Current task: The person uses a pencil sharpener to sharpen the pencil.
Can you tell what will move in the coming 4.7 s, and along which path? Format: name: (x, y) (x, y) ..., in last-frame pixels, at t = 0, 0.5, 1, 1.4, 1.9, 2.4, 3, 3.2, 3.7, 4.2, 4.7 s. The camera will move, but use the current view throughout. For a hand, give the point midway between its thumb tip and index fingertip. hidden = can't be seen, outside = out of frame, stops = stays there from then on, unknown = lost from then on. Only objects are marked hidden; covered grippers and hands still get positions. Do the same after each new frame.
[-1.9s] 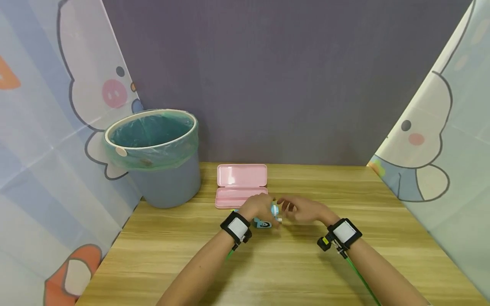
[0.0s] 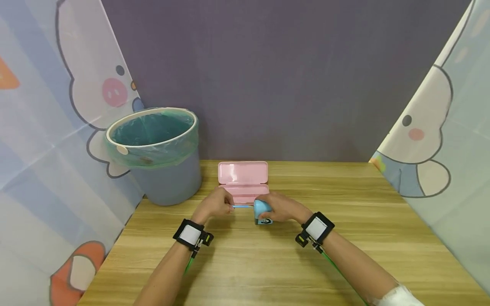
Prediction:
blue pencil: (240, 207) (232, 187) (230, 175) (237, 167) (242, 175) (246, 185) (246, 191) stops
left hand: (230, 212) (227, 195) (232, 179) (233, 172) (235, 177) (239, 188) (241, 192) (241, 191) (249, 210) (260, 221) (261, 221)

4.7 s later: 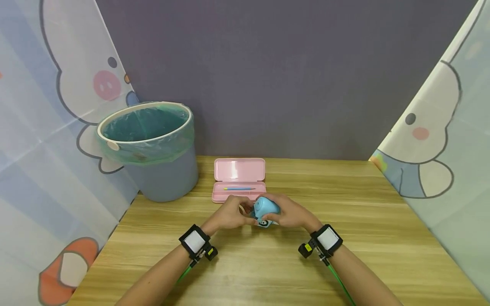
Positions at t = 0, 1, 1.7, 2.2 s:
clear shavings drawer: (253, 214) (251, 214) (247, 210) (234, 195)
left hand: (257, 221) (253, 221) (241, 214) (227, 200)

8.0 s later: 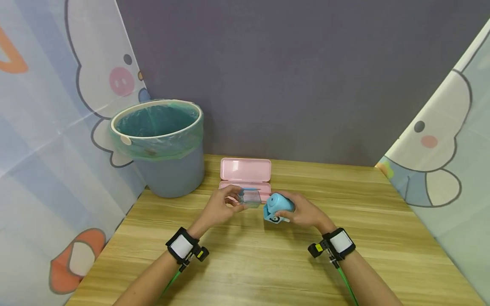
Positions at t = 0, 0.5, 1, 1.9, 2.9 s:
clear shavings drawer: (250, 198) (255, 205) stops
left hand: (244, 201) (251, 208) (253, 208) (259, 210) (261, 210)
right hand: (273, 207) (272, 206) (272, 205) (267, 207) (263, 205)

